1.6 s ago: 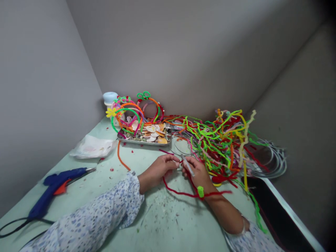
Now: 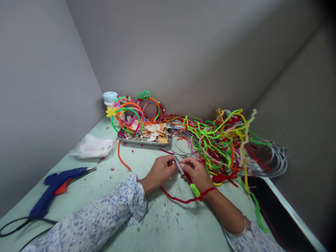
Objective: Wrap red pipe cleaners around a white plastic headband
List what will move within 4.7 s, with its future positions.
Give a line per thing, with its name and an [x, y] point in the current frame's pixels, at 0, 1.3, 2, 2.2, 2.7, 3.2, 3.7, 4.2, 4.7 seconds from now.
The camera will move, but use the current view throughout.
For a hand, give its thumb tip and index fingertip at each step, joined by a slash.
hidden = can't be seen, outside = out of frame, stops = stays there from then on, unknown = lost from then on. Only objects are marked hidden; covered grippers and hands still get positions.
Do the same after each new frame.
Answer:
white headband partly wrapped in red and green: [180, 167] [182, 167] [184, 168] [184, 168] [186, 170] [185, 168] [176, 154] [173, 152] [172, 150]
long red pipe cleaner: [185, 202] [191, 193] [192, 193] [193, 193] [193, 194] [191, 192] [182, 171] [181, 166] [179, 174]
left hand: [178, 165]/[179, 168] [179, 164]/[180, 167] [182, 169]/[182, 170] [183, 169]/[184, 167] [187, 176]/[187, 175] [187, 172]/[185, 173] [177, 156]/[175, 156] [173, 153]/[172, 153] [172, 151]/[170, 153]
right hand: [180, 164]/[181, 164] [183, 165]/[183, 164] [185, 170]/[182, 168] [186, 171]/[183, 169] [189, 178]/[184, 177] [189, 164]/[185, 167] [203, 151]/[194, 151] [183, 162]/[183, 164] [188, 178]/[177, 166]

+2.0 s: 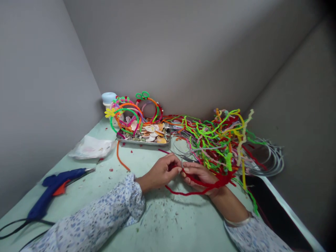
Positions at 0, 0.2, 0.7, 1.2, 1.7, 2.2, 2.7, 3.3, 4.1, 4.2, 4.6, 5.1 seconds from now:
white headband partly wrapped in red and green: [183, 168] [183, 168] [184, 170] [183, 168] [175, 154] [172, 152] [171, 150] [167, 145] [180, 157] stops
long red pipe cleaner: [191, 193] [192, 193] [192, 194] [190, 192] [181, 171] [180, 166] [178, 174] [180, 162] [176, 214] [172, 213] stops
left hand: [181, 169]/[181, 170] [182, 169]/[183, 167] [185, 176]/[186, 175] [186, 172]/[184, 173] [176, 156]/[174, 156] [172, 153]/[171, 153] [171, 151]/[169, 153] [167, 146]/[164, 148] [181, 159]/[178, 163] [182, 160]/[179, 163] [183, 162]/[182, 162] [185, 163]/[184, 164]
right hand: [184, 170]/[181, 168] [185, 171]/[182, 169] [187, 178]/[183, 177] [188, 164]/[184, 167] [202, 151]/[192, 151] [182, 162]/[182, 164] [187, 178]/[175, 166] [196, 163]/[188, 149] [187, 165]/[185, 158] [187, 165]/[185, 158] [189, 165]/[185, 157] [190, 167]/[185, 160]

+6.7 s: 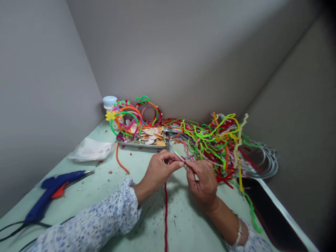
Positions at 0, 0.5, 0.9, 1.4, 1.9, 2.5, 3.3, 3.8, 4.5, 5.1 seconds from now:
white headband partly wrapped in red and green: [182, 160] [181, 158] [177, 156] [170, 148] [173, 151] [170, 152] [167, 150] [169, 151] [170, 152] [172, 152]
long red pipe cleaner: [166, 212] [170, 203] [175, 192] [170, 166] [180, 153] [189, 141] [197, 137] [203, 149] [202, 151] [198, 138]
left hand: [184, 163]/[181, 163] [182, 163]/[182, 163] [178, 158]/[179, 162] [170, 146]/[171, 152] [174, 146]/[175, 153] [171, 145]/[173, 155] [169, 147]/[170, 151] [172, 150]/[173, 152] [170, 154]/[170, 155] [172, 152]/[170, 156]
right hand: [190, 169]/[185, 163] [186, 168]/[183, 161] [182, 167]/[177, 159] [178, 154]/[177, 147] [181, 139]/[185, 141] [181, 143]/[189, 148] [179, 149]/[182, 149] [178, 152]/[173, 149] [176, 153]/[172, 154] [174, 151]/[176, 157]

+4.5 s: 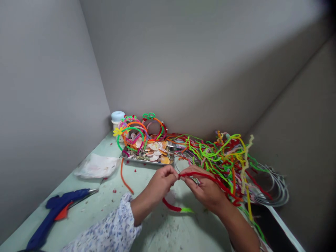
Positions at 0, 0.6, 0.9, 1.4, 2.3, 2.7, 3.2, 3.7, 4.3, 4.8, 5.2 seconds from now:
long red pipe cleaner: [210, 178] [206, 163] [204, 161] [202, 160] [201, 161] [200, 162] [202, 164] [202, 165] [204, 166] [201, 168] [200, 167]
left hand: [177, 178]/[177, 179] [180, 176]/[178, 180] [181, 177]/[178, 182] [182, 179]/[179, 183] [181, 180]/[177, 184] [180, 181]/[179, 185] [181, 183]/[180, 187] [182, 180]/[179, 183] [178, 168]/[172, 175] [176, 173]/[169, 175] [174, 176]/[173, 176]
right hand: [184, 177]/[179, 178] [182, 175]/[184, 181] [182, 176]/[184, 182] [183, 177]/[185, 183] [181, 176]/[185, 184] [181, 177]/[186, 185] [183, 179]/[187, 187] [183, 176]/[186, 184] [182, 174]/[179, 167] [181, 177]/[177, 170] [182, 176]/[178, 170]

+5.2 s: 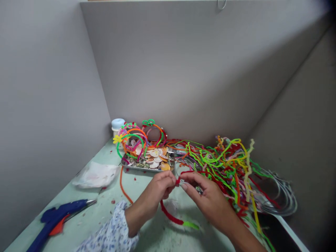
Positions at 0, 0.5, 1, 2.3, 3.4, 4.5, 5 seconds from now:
white headband partly wrapped in red and green: [177, 183] [177, 184] [178, 184] [180, 187] [174, 183] [166, 175] [164, 184]
long red pipe cleaner: [201, 174] [198, 174] [192, 187] [190, 203] [190, 197] [189, 190] [185, 198]
left hand: [175, 185]/[173, 185] [176, 186]/[176, 187] [177, 184]/[177, 187] [179, 187]/[177, 191] [173, 184]/[173, 183] [160, 176]/[160, 177] [159, 187]/[156, 189]
right hand: [183, 184]/[178, 178] [184, 184]/[178, 182] [183, 184]/[178, 183] [183, 189]/[184, 195] [192, 170]/[184, 175] [203, 188]/[198, 186] [190, 183]/[184, 182]

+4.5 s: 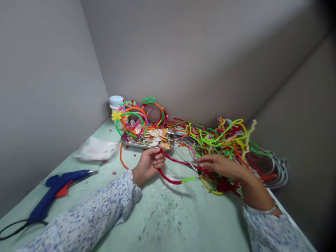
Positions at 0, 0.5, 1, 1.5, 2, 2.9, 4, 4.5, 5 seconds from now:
white headband partly wrapped in red and green: [166, 150] [163, 158] [166, 160] [168, 161] [171, 164] [171, 167] [173, 167] stops
long red pipe cleaner: [187, 164] [183, 169] [182, 189] [183, 185] [186, 188] [185, 191] [200, 189] [208, 187] [216, 184]
left hand: [160, 151]/[160, 152] [158, 160]/[155, 162] [162, 164]/[161, 164] [165, 165]/[163, 165] [170, 167]/[169, 169] [171, 169]/[168, 169] [172, 171]/[171, 171] stops
right hand: [201, 163]/[196, 162] [189, 157]/[183, 157] [191, 179]/[185, 182] [179, 166]/[176, 161] [177, 168]/[172, 164] [177, 171]/[171, 168] [178, 170]/[174, 168] [177, 167]/[175, 170] [176, 166]/[176, 171]

